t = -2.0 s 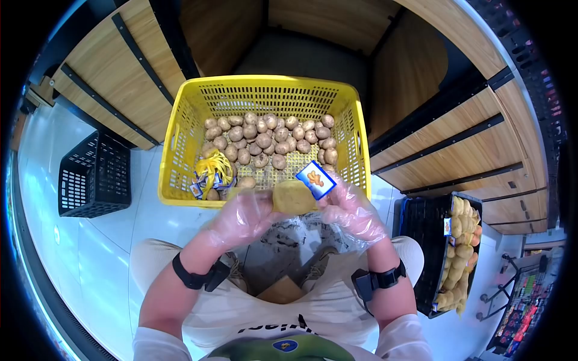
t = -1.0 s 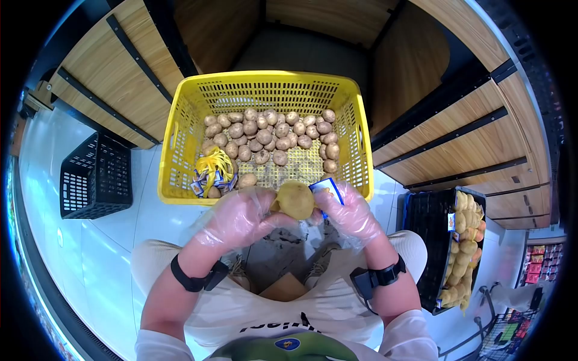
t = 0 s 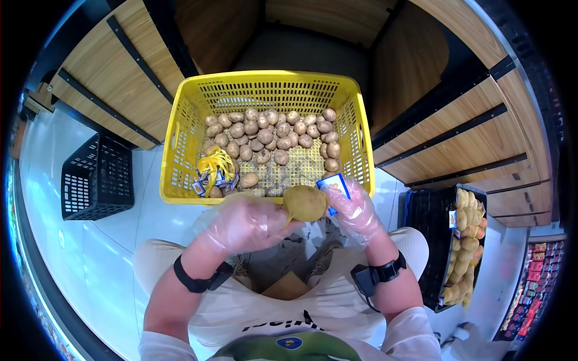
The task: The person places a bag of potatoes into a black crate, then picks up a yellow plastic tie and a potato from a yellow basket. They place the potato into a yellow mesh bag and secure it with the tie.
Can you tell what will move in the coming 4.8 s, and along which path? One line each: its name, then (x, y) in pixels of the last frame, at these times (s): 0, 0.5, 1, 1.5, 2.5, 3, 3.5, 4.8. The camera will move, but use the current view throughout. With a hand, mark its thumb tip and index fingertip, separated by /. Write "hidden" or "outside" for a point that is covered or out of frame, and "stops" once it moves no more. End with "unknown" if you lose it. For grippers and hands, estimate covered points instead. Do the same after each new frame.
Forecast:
yellow mesh bag with a blue label and a potato inside: (303, 203) (296, 205) (292, 206) (293, 211) (297, 201) (306, 207) (297, 213) (305, 184)
left hand: (291, 223)/(274, 218) (277, 231)/(270, 231) (271, 216)/(265, 216) (274, 216)/(267, 209) (286, 224)/(287, 179) (300, 230)/(276, 235) (285, 246)/(272, 248) (286, 214)/(288, 186)
right hand: (326, 187)/(317, 189) (318, 190)/(305, 185) (307, 207)/(297, 195) (309, 210)/(305, 198) (309, 216)/(308, 215) (323, 198)/(320, 198) (307, 184)/(298, 182) (291, 200)/(310, 157)

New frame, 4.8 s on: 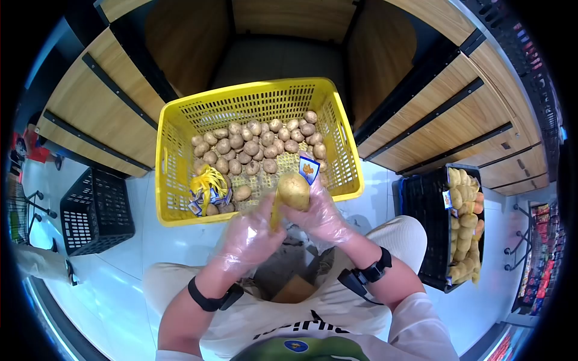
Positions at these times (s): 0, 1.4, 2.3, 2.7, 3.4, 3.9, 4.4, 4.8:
yellow mesh bag with a blue label and a potato inside: (293, 190) (298, 193) (246, 179) (160, 166) (171, 156) (240, 194) (281, 236) (277, 253)
brown potato: (241, 193) (241, 193) (241, 193) (240, 192) (250, 152) (309, 204) (329, 237) (318, 266)
left hand: (279, 221)/(276, 194) (293, 217)/(283, 219) (257, 193)/(260, 194) (168, 170)/(171, 183) (173, 157)/(180, 177) (232, 183)/(237, 209) (275, 223)/(271, 242) (268, 223)/(270, 236)
right hand: (281, 207)/(293, 164) (296, 212)/(315, 152) (266, 156)/(267, 153) (245, 191)/(246, 184) (237, 147)/(237, 155) (306, 209)/(291, 201) (317, 245)/(314, 239) (294, 267)/(296, 272)

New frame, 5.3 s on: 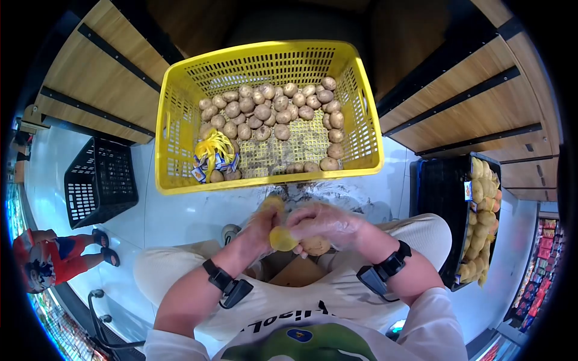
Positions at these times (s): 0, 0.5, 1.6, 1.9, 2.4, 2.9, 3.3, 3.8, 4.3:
yellow mesh bag with a blue label and a potato inside: (280, 230) (284, 223) (274, 202) (287, 203) (292, 209) (287, 207) (290, 210) (286, 199) (287, 202)
brown potato: (314, 244) (313, 239) (320, 229) (318, 221) (311, 221) (304, 221) (298, 221) (302, 222) hidden
left hand: (281, 201)/(300, 211) (303, 240)/(308, 222) (264, 194)/(265, 196) (283, 205)/(279, 212) (274, 206)/(271, 205) (282, 202)/(284, 204) (293, 202)/(294, 207) (293, 202)/(289, 199) (276, 206)/(271, 206)
right hand: (293, 231)/(291, 235) (294, 221)/(291, 224) (303, 212)/(305, 219) (306, 215)/(308, 216) (305, 213)/(314, 211) (305, 215)/(310, 215) (283, 189)/(281, 210) (285, 203)/(288, 209) (299, 205)/(303, 201)

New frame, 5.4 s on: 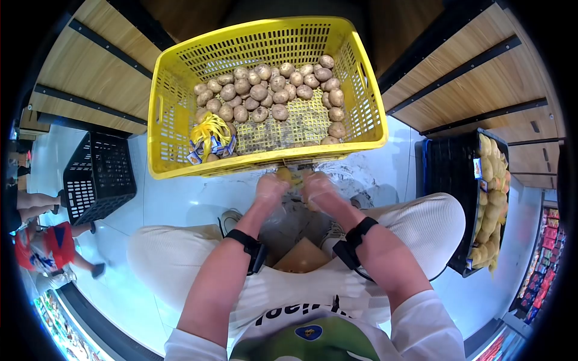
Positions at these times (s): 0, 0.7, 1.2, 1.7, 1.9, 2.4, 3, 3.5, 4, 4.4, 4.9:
yellow mesh bag with a blue label and a potato inside: (287, 177) (290, 188) (289, 191) (292, 193) (293, 191) (293, 191) (288, 193) (280, 193) (279, 204) (277, 198) (272, 184)
brown potato: (312, 200) hidden hidden hidden hidden hidden (323, 210) (308, 207) (270, 180) (278, 188) (281, 193)
left hand: (287, 180)/(281, 180) (279, 185)/(273, 184) (279, 191)/(271, 191) (288, 187)/(285, 184) (288, 192)/(283, 187) (285, 190)/(282, 189) (267, 201)/(264, 197) (277, 192)/(278, 192) (288, 185)/(284, 169) (272, 188)/(274, 189) (275, 185)/(280, 184)
right hand: (302, 188)/(306, 184) (310, 195)/(311, 190) (307, 193)/(308, 192) (303, 201)/(304, 198) (307, 197)/(307, 195) (309, 192)/(313, 194) (318, 193)/(319, 194) (292, 183)/(293, 189) (267, 160)/(261, 160) (275, 171)/(277, 167) (282, 172)/(286, 163)

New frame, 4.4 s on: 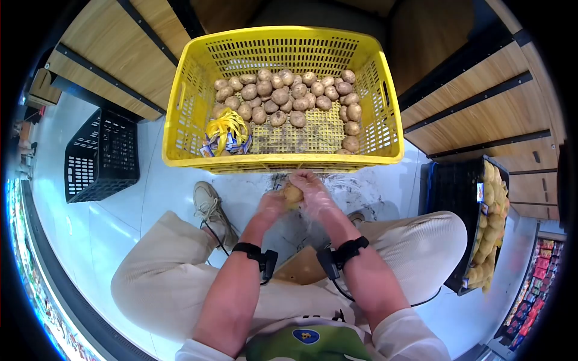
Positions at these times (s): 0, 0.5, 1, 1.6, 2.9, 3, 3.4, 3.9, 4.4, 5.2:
yellow mesh bag with a blue label and a potato inside: (287, 203) (287, 188) (292, 184) (294, 199) (287, 186) (290, 189) (284, 195) (283, 188) (292, 199) (296, 192)
brown potato: (293, 192) (294, 197) (292, 191) (289, 190) (303, 184) (309, 187) (292, 187) (293, 193) (289, 183) (286, 182)
left hand: (283, 192)/(285, 194) (291, 188)/(294, 188) (297, 194)/(295, 192) (293, 192)/(290, 195) (295, 190)/(291, 177) (289, 185)/(288, 181) (274, 172)/(286, 178) (271, 167)/(288, 181) (297, 182)/(296, 178) (291, 185)/(294, 183)
right hand: (292, 174)/(293, 171) (299, 177)/(302, 168) (299, 178)/(299, 184) (298, 184)/(300, 193) (296, 177)/(297, 179) (307, 172)/(307, 173) (299, 174)/(290, 178) (295, 180)/(287, 180) (302, 178)/(291, 183) (305, 188)/(308, 189)

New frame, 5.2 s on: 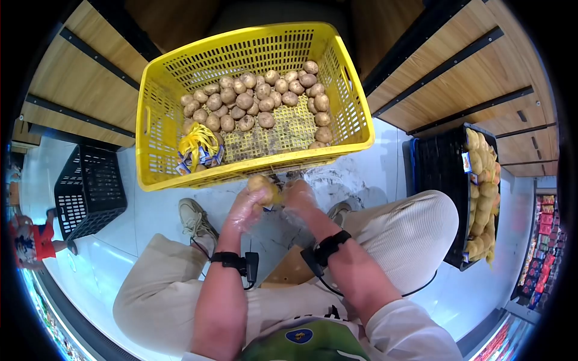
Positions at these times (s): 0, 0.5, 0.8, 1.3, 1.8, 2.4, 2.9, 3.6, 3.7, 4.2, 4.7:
brown potato: (259, 187) (254, 184) (258, 186) (260, 186) (269, 194) (264, 186) (270, 186) (273, 182) (274, 182) (268, 189) (270, 186)
left hand: (264, 189)/(268, 186) (260, 186)/(260, 177) (268, 194)/(264, 180) (271, 194)/(262, 176) (278, 206)/(275, 185) (270, 200)/(269, 185) (261, 196)/(262, 194) (265, 195)/(264, 195) (263, 190)/(263, 191) (256, 182)/(260, 183) (258, 190)/(265, 190)
right hand: (282, 188)/(286, 188) (287, 185)/(286, 192) (283, 199)/(290, 191) (272, 191)/(278, 181) (276, 184)/(272, 195) (261, 186)/(262, 189) (264, 186)/(266, 183) (270, 178)/(273, 184) (271, 177)/(273, 184) (263, 184)/(266, 183) (269, 177)/(269, 180)

